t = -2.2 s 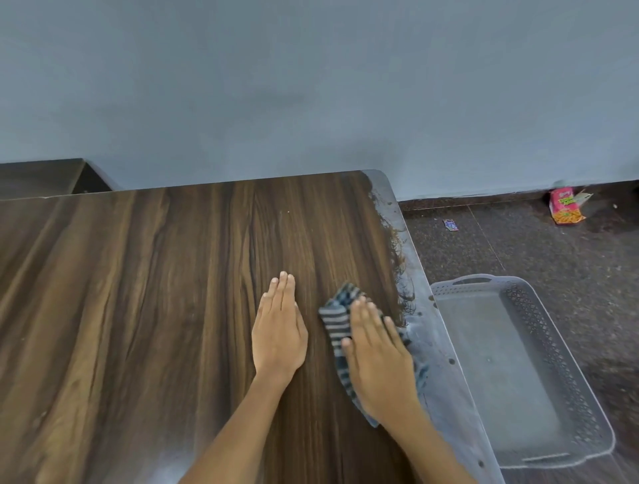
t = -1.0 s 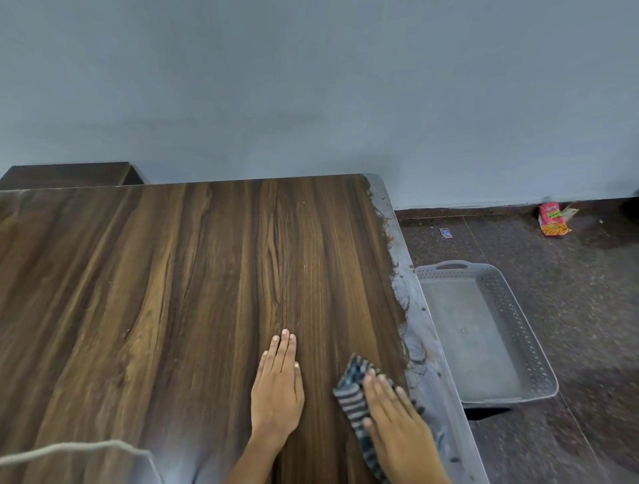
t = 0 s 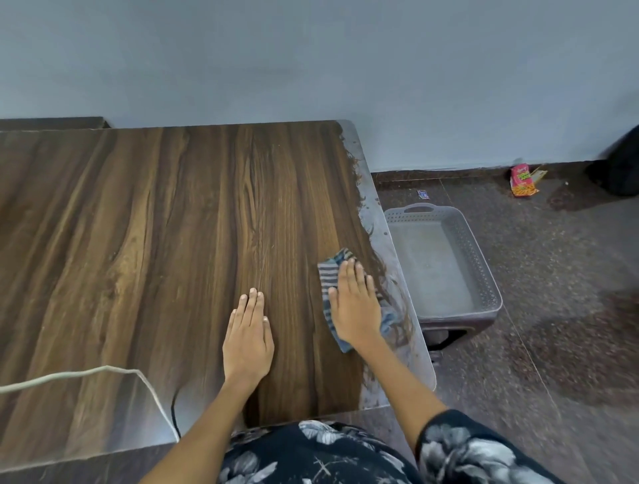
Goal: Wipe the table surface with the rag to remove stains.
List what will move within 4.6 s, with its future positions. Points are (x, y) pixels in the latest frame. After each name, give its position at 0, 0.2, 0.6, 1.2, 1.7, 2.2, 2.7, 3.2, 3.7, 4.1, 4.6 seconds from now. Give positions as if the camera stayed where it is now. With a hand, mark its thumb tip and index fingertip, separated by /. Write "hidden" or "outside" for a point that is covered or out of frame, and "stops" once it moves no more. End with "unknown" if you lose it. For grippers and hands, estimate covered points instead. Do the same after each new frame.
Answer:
blue striped rag: (349, 299) (320, 353) (375, 363) (398, 371) (375, 253) (352, 161) (330, 140) (338, 137) (343, 175) (307, 171) (354, 178)
left hand: (264, 317)/(257, 295) (262, 332)/(255, 309) (263, 355)/(255, 327) (308, 324)/(300, 297) (315, 233)/(303, 215) (310, 170)/(299, 156) (309, 166)/(300, 158) (306, 171)/(299, 157) (311, 169)/(294, 161) (296, 179)/(267, 179) (306, 194)/(281, 188)
right hand: (334, 283)/(347, 264) (309, 349)/(313, 325) (361, 347)/(378, 315) (392, 366)/(404, 345) (368, 236)/(377, 228) (345, 149)/(355, 136) (320, 127)/(325, 116) (327, 125)/(340, 113) (331, 168)/(320, 154) (294, 163)/(290, 149) (342, 165)/(354, 154)

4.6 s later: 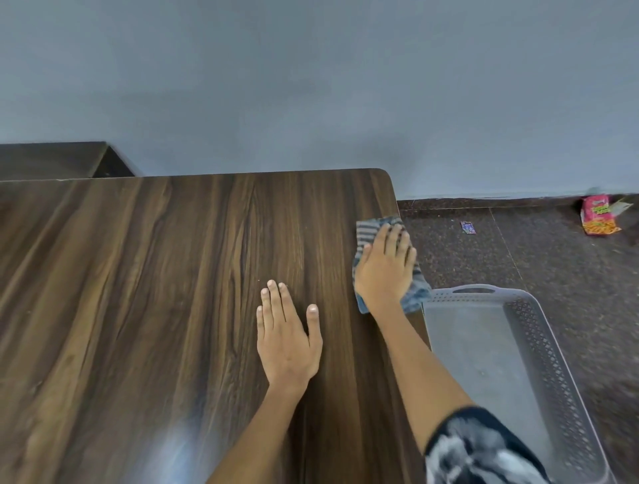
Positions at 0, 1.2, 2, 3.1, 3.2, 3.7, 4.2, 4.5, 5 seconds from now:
blue striped rag: (386, 263) (328, 406) outside outside outside outside outside outside outside
left hand: (311, 305)/(279, 283) (298, 444)/(286, 400) outside/(229, 437) outside outside outside outside outside outside
right hand: (369, 246)/(388, 228) (307, 416)/(298, 380) outside outside outside outside outside outside outside

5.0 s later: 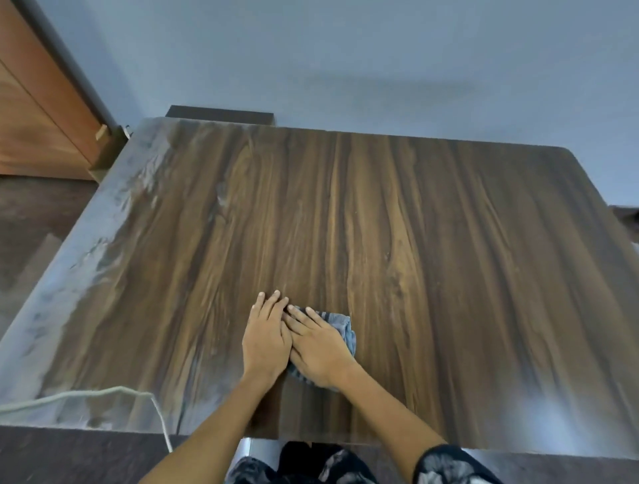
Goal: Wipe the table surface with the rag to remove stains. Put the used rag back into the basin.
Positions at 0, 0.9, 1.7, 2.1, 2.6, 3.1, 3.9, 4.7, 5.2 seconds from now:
blue striped rag: (323, 342) (338, 209) (351, 213) (368, 91) outside outside (635, 203) outside outside
left hand: (280, 317)/(285, 302) (318, 193)/(314, 183) (350, 184)/(354, 197) (375, 33)/(375, 61) outside outside outside outside outside
right hand: (286, 342)/(276, 315) (320, 208)/(329, 192) (349, 205)/(354, 185) (390, 43)/(378, 60) outside outside outside outside outside

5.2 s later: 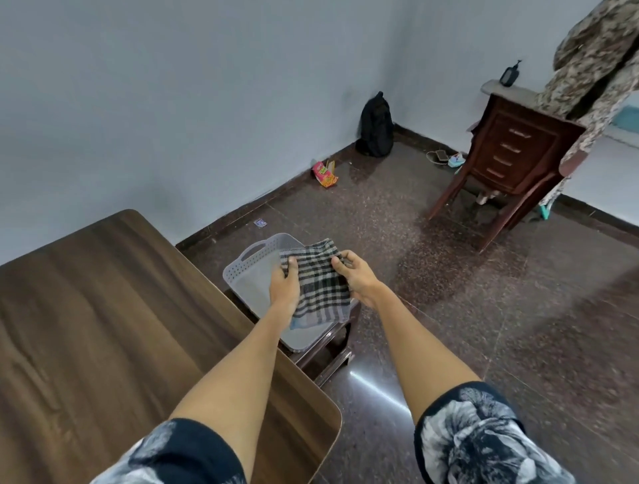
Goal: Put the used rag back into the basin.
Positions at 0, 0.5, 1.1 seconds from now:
blue striped rag: (316, 283) (302, 288) (287, 292)
left hand: (292, 254)/(294, 263) (282, 273)/(282, 284) (271, 276)/(272, 285)
right hand: (330, 259)/(331, 264) (308, 270)/(311, 273) (288, 273)/(290, 271)

